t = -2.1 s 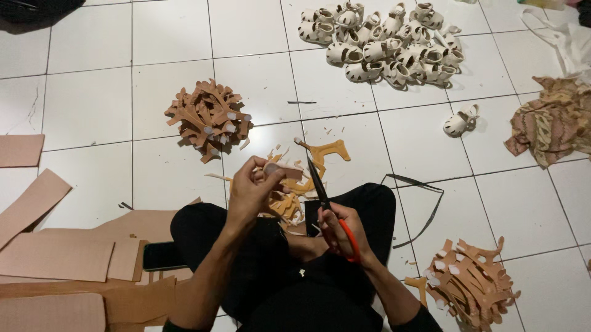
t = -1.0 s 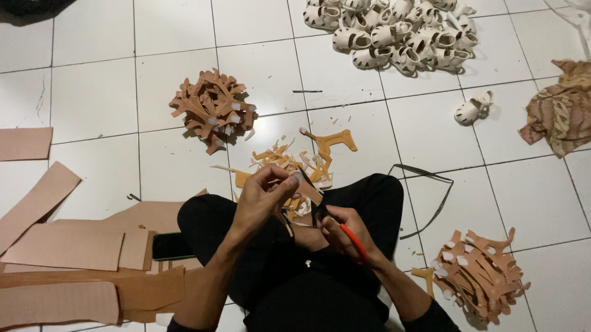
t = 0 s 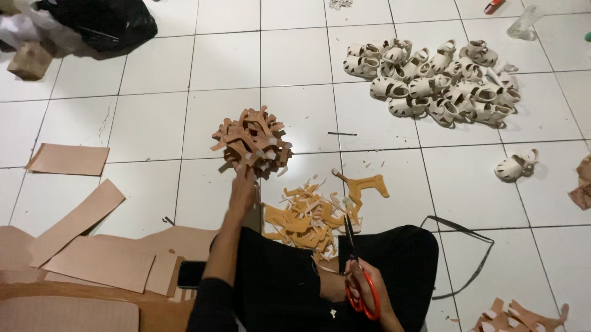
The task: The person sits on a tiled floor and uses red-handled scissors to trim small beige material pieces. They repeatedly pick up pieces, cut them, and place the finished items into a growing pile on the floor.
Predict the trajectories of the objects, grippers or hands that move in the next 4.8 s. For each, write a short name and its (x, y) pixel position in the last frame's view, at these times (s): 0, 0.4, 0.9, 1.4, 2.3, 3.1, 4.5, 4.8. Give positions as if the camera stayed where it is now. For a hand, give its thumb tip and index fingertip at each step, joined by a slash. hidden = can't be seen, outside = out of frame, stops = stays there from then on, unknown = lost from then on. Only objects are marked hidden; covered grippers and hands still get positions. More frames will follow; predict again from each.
red-handled scissors: (355, 260) (350, 240) (402, 237) (402, 210) (355, 266) (412, 217) (364, 250) (378, 231)
beige sandal strap piece with yellow backing: (366, 184) (366, 184) (377, 183) (366, 213) (347, 221) (357, 216) (335, 227) (343, 206)
left hand: (260, 181)/(255, 157) (298, 200)/(298, 193) (371, 182)/(372, 178) (358, 222)/(362, 218) (333, 216)/(328, 212) (332, 229)/(326, 213) (330, 226)/(329, 218) (344, 240)/(344, 229)
right hand: (353, 260)/(347, 274) (346, 241)/(347, 257) (399, 234)/(390, 245) (382, 210)/(390, 210) (371, 265)/(347, 283) (386, 218)/(391, 216) (348, 267)/(367, 252) (357, 240)/(361, 233)

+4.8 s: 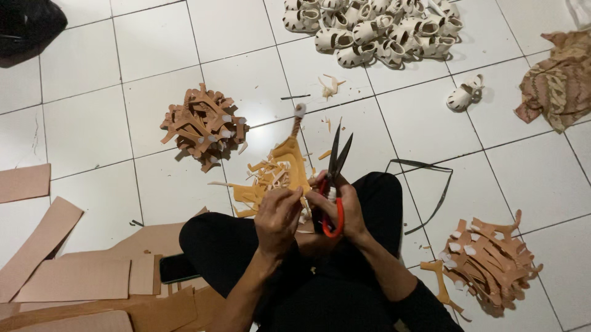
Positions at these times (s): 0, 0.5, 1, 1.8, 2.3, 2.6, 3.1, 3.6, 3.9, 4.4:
red-handled scissors: (331, 183) (323, 202) (318, 214) (325, 182) (316, 200) (326, 209) (328, 211) (338, 197) (327, 224) (341, 197)
beige sandal strap piece with yellow backing: (294, 166) (295, 175) (270, 159) (306, 202) (304, 177) (303, 188) (313, 200) (309, 213) (299, 218) (323, 229)
left hand: (300, 199)/(297, 187) (304, 188)/(306, 186) (284, 176)/(290, 180) (305, 212)/(310, 222) (302, 188)/(300, 181) (297, 193)/(298, 188) (306, 196)/(303, 186) (291, 189)/(295, 187) (285, 192)/(287, 189) (305, 206)/(306, 203)
right hand: (311, 195)/(316, 188) (311, 197)/(321, 188) (321, 221)/(316, 230) (305, 197)/(310, 187) (311, 193)/(316, 185) (309, 203)/(317, 190) (311, 202)/(320, 190) (319, 204)/(321, 199) (336, 229)/(330, 243) (318, 215)/(321, 207)

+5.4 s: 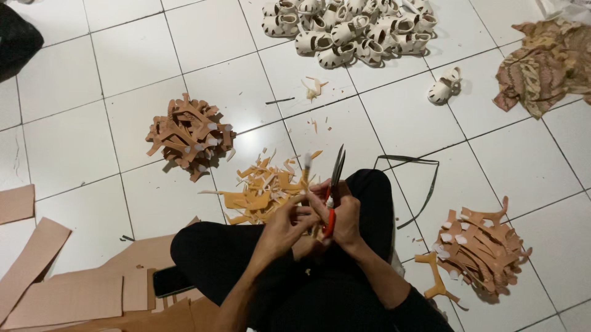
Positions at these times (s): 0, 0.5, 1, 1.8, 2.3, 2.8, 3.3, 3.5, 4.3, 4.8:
red-handled scissors: (332, 191) (318, 183) (306, 210) (305, 216) (307, 208) (307, 213) (316, 215) (318, 217) (307, 225) (304, 224)
beige sandal strap piece with yellow backing: (310, 207) (269, 184) (240, 187) (252, 192) (269, 198) (251, 186) (254, 181) (249, 166) (271, 178) (270, 173)
left hand: (310, 216)/(308, 200) (276, 181)/(275, 174) (265, 181)/(257, 167) (270, 185)/(268, 174) (289, 190)/(291, 183) (267, 186)/(270, 186) (267, 188)/(273, 181) (256, 177)/(247, 163) (271, 196)/(263, 173) (266, 190)/(266, 176)
right hand: (310, 196)/(320, 187) (299, 196)/(304, 189) (307, 219)/(302, 225) (307, 220)/(301, 230) (313, 207)/(300, 223) (314, 219)/(302, 230) (316, 217)/(317, 234) (307, 227)/(311, 215) (308, 233)/(314, 246) (304, 228)/(309, 244)

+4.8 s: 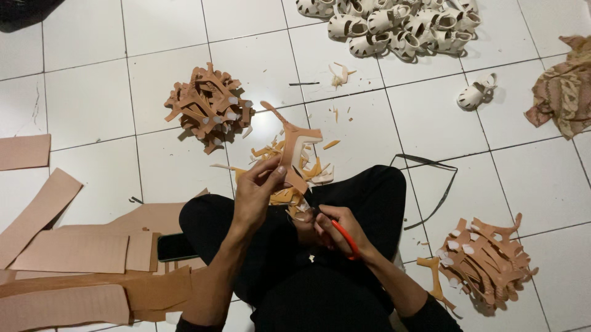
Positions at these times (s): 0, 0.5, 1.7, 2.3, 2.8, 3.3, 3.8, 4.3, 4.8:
beige sandal strap piece with yellow backing: (289, 152) (293, 163) (299, 173) (295, 178) (303, 181) (334, 186) (285, 191) (277, 175) (282, 182)
left hand: (283, 169)/(284, 155) (294, 176)/(293, 165) (290, 171)/(284, 154) (281, 171)/(277, 159) (280, 173)/(275, 167) (306, 186)/(306, 182) (284, 175)/(281, 173) (284, 178)/(277, 159) (291, 191)/(283, 163)
right hand: (317, 214)/(318, 230) (322, 217)/(317, 230) (322, 214)/(316, 230) (322, 221)/(317, 233) (325, 223)/(317, 234) (325, 204)/(322, 224) (325, 214)/(318, 222) (326, 219)/(325, 226) (323, 227)/(320, 231)

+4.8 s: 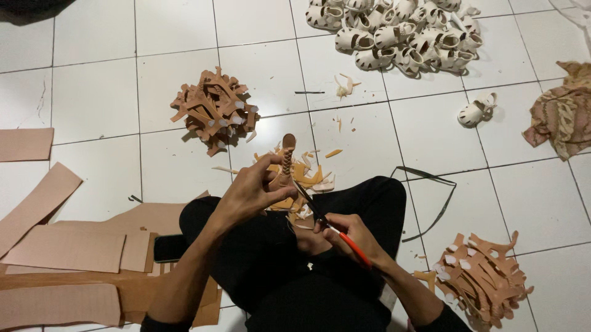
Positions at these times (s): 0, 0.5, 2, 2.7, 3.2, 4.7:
red-handled scissors: (322, 219) (323, 219) (373, 180) (338, 194) (339, 203) (259, 112)
beige sandal strap piece with yellow backing: (284, 183) (287, 184) (276, 180) (298, 204) (196, 100) (216, 115)
pile of beige strap pieces: (214, 110) (214, 110) (214, 110) (214, 110) (214, 110) (232, 111)
left hand: (293, 192)/(286, 164) (285, 182)/(288, 167) (281, 190)/(280, 187) (287, 202)/(289, 189) (216, 104)/(206, 103) (234, 120)/(228, 118)
right hand: (324, 231)/(320, 235) (324, 227)/(319, 236) (347, 182)/(355, 180) (315, 204)/(324, 200) (330, 201)/(326, 209) (252, 122)/(261, 118)

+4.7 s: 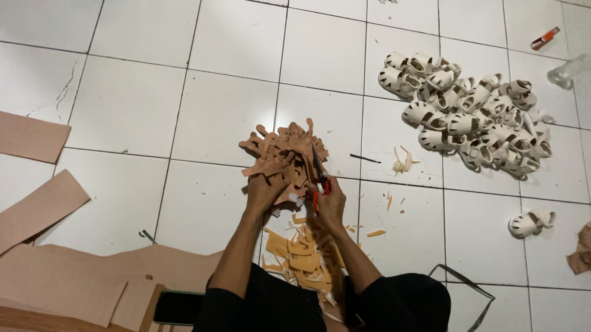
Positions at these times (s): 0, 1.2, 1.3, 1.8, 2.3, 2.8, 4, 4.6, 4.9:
red-handled scissors: (320, 177) (339, 165) (317, 170) (339, 197) (366, 239) (364, 272) (363, 256) stops
beige sandal strap piece with yellow backing: (270, 166) (246, 174) (247, 174) (281, 184) hidden hidden hidden hidden hidden
pile of beige strap pieces: (288, 166) (274, 175) (274, 174) (304, 192) (292, 189) stops
beige sandal strap piece: hidden (329, 146) (308, 159) (332, 185) (325, 182) stops
heap of yellow and white scraps: (305, 255) (305, 255) (305, 255) (305, 255) (305, 255) (305, 255) (305, 255) (316, 275) (306, 276)
left hand: (289, 179)/(281, 172) (267, 191)/(263, 184) (270, 189)/(265, 179) (298, 206)/(293, 194) (285, 215)/(264, 210) (325, 284)/(318, 277) (318, 210)/(323, 176) (315, 271)/(308, 256) (277, 244)/(266, 230)
right hand: (308, 185)/(317, 180) (331, 164)/(340, 159) (316, 173)/(321, 165) (336, 207)/(342, 194) (363, 245)/(371, 239) (368, 280)/(381, 274) (315, 243)/(324, 217) (336, 288)/(351, 272) (325, 273)/(340, 256)

